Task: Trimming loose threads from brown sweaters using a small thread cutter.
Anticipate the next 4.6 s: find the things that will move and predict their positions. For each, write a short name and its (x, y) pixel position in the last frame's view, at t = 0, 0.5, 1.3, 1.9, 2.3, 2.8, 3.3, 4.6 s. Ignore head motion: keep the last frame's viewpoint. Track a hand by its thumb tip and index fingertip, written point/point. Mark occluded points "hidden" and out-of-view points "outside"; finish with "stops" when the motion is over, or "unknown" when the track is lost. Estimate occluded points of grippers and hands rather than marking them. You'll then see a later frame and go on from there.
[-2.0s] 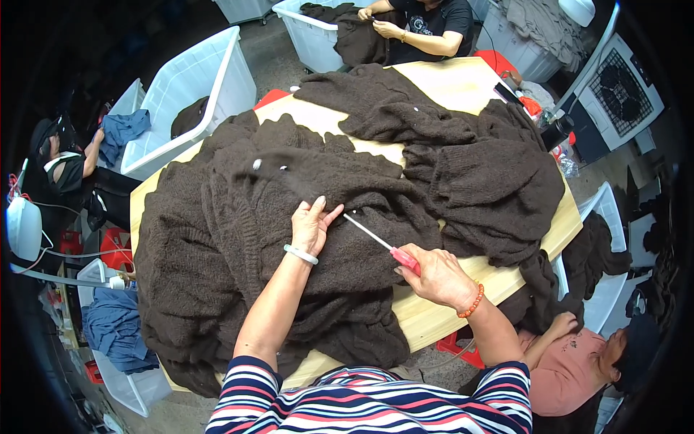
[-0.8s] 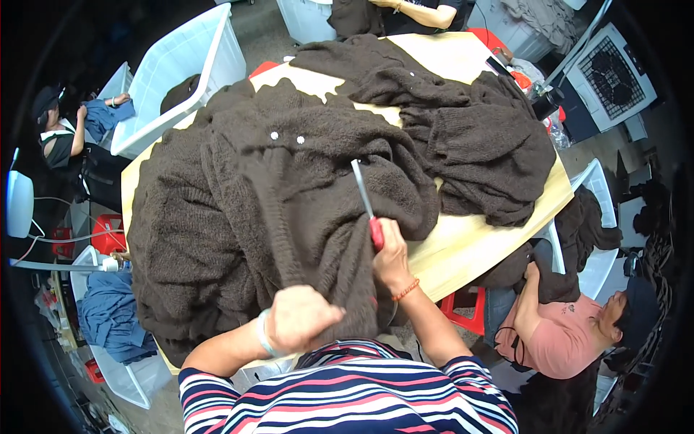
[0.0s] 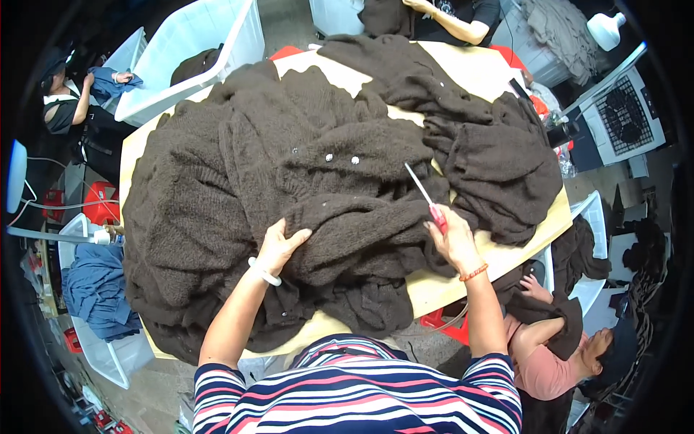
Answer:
red-handled tool with metal tip and hose: (433, 208) (359, 263) (383, 252) (371, 252) (367, 256) (395, 255) (399, 264) (415, 268)
brown buttoned knit sweater: (352, 206) (370, 209) (379, 208) (383, 208) (379, 210) (380, 206) (394, 211) (410, 212)
left hand: (307, 228)/(304, 217) (297, 210)/(300, 202) (311, 187)/(316, 179) (309, 192)/(310, 191) (307, 197)/(311, 194) (338, 204)/(338, 196) (338, 213)/(338, 213) (368, 211)/(371, 208)
right hand: (429, 225)/(435, 206) (366, 275)/(373, 263) (387, 267)/(392, 253) (375, 270)/(384, 262) (372, 273)/(381, 266) (398, 270)/(401, 255) (402, 280)/(409, 270) (424, 280)/(431, 270)

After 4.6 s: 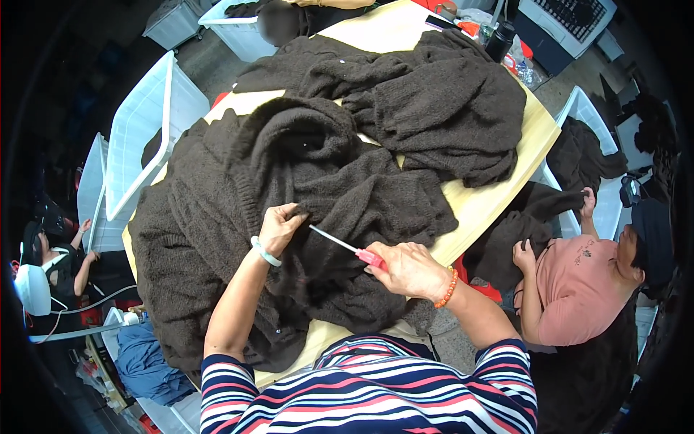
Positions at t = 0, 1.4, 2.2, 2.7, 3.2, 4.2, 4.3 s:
red-handled tool with metal tip and hose: (361, 254) (352, 302) (437, 172) (471, 107) (373, 233) (348, 253) (349, 258)
brown buttoned knit sweater: (342, 201) (332, 197) (339, 153) (422, 114) (427, 120) stops
brown buttoned knit sweater: hidden hidden (207, 195) (207, 195) (243, 206) (247, 201) (247, 200)
left hand: (307, 215)/(311, 211) (288, 248)/(290, 246) (396, 221)/(407, 205) (259, 227)/(228, 212) (315, 232)/(308, 215) (305, 219)/(306, 214) (304, 219)/(305, 214)
right hand: (375, 263)/(381, 251) (366, 312)/(367, 299) (383, 226)/(376, 206) (465, 123)/(466, 112) (377, 246)/(372, 225) (358, 266)/(354, 246) (359, 272)/(355, 253)

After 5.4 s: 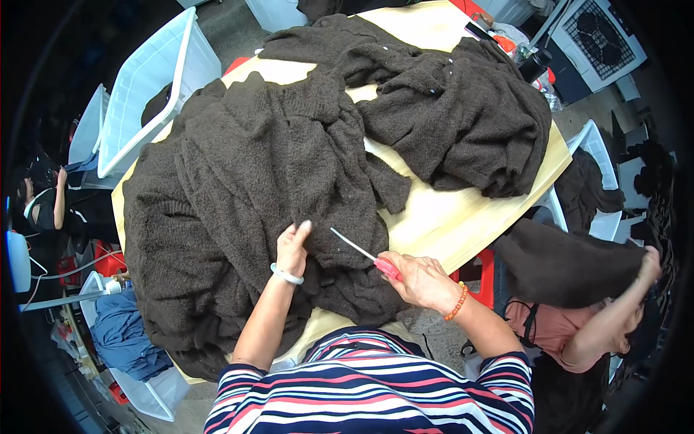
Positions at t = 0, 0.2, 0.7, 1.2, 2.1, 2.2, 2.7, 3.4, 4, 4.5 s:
red-handled tool with metal tip and hose: (380, 263) (365, 258) (367, 237) (357, 248) (404, 269) (413, 243) (351, 174) (288, 217) (396, 77) (299, 252)
brown buttoned knit sweater: (293, 174) (292, 173) (293, 174) (299, 168) (310, 177) (325, 175) (211, 184) (218, 187) (211, 187) (218, 186)
left hand: (310, 225)/(312, 220) (304, 216)/(303, 216) (299, 186)/(300, 182) (298, 191)/(299, 189) (331, 224)/(332, 231) (341, 223)/(343, 230) unknown
right hand: (389, 276)/(386, 258) (378, 272)/(377, 255) (375, 253)/(374, 235) (370, 255)/(370, 240) (408, 288)/(411, 268) (406, 266)/(415, 238) (340, 204)/(355, 170) (290, 248)/(287, 199) (378, 95)/(384, 79) (309, 267)/(301, 249)

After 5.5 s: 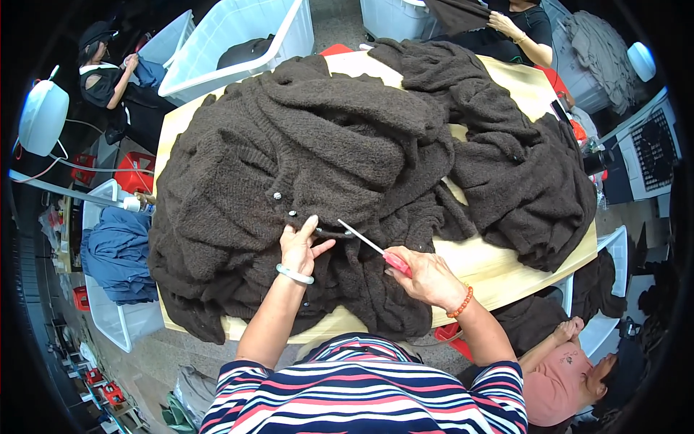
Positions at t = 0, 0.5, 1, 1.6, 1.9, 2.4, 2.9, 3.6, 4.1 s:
red-handled tool with metal tip and hose: (388, 256) (386, 272) (406, 268) (394, 278) (377, 271) (394, 267) (507, 229) (593, 188) (473, 233)
brown buttoned knit sweater: (347, 163) (352, 163) (347, 157) (366, 149) (358, 154) (341, 145) (366, 141) (542, 193) (541, 195)
brown buttoned knit sweater: hidden hidden hidden hidden hidden hidden hidden (356, 159) (369, 175)
left hand: (313, 217)/(310, 212) (307, 227)/(300, 212) (342, 221)/(340, 213) (293, 219)/(290, 212) (301, 208)/(299, 205) (295, 178)/(291, 173) (366, 120)/(362, 118) (468, 245)/(481, 201) (345, 183)/(345, 168)
right hand: (392, 272)/(391, 255) (392, 286)/(390, 268) (409, 284)/(409, 266) (401, 291)/(398, 273) (385, 286)/(384, 265) (395, 284)/(392, 263) unknown

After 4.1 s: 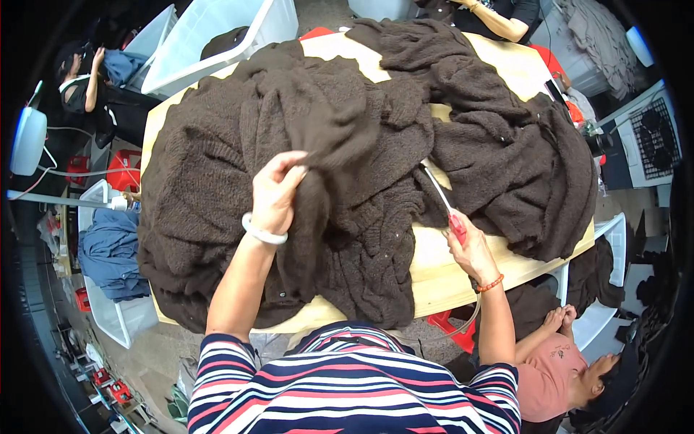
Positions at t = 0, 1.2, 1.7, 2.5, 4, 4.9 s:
red-handled tool with metal tip and hose: (453, 219) (325, 163) (474, 183) (446, 69) (487, 197) (379, 230)
brown buttoned knit sweater: (325, 163) (331, 198) (376, 201) (351, 150) (352, 199) (362, 173)
left hand: (305, 172)/(305, 156) (379, 297)/(371, 275) (366, 239)/(343, 207) (267, 146)/(252, 137) (224, 144)/(226, 133) (293, 166)/(304, 160)
right hand: (450, 230)/(453, 209) (334, 192)/(336, 160) (456, 198)/(457, 178) (424, 89)/(445, 76) (470, 220)/(474, 199) (379, 247)/(382, 232)

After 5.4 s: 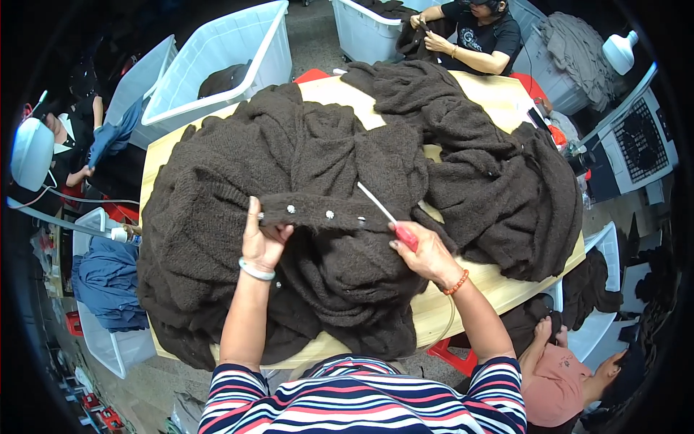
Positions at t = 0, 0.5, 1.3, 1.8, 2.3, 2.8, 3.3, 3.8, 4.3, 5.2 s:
red-handled tool with metal tip and hose: (399, 229) (386, 249) (368, 256) (368, 265) (378, 261) (388, 256) (390, 264) (420, 254) (426, 258) (424, 260)
left hand: (253, 202)/(276, 204) (325, 210)/(315, 209) (307, 215)/(307, 216) (301, 220)/(300, 216) (317, 220)/(317, 222) (335, 228)/(330, 223) (325, 224)/(326, 222) (352, 216)/(360, 217) (369, 211)/(370, 215) (368, 223)/(371, 223)
right hand: (393, 243)/(394, 226) (384, 263)/(384, 245) (369, 269)/(371, 254) (371, 276)/(371, 260) unknown

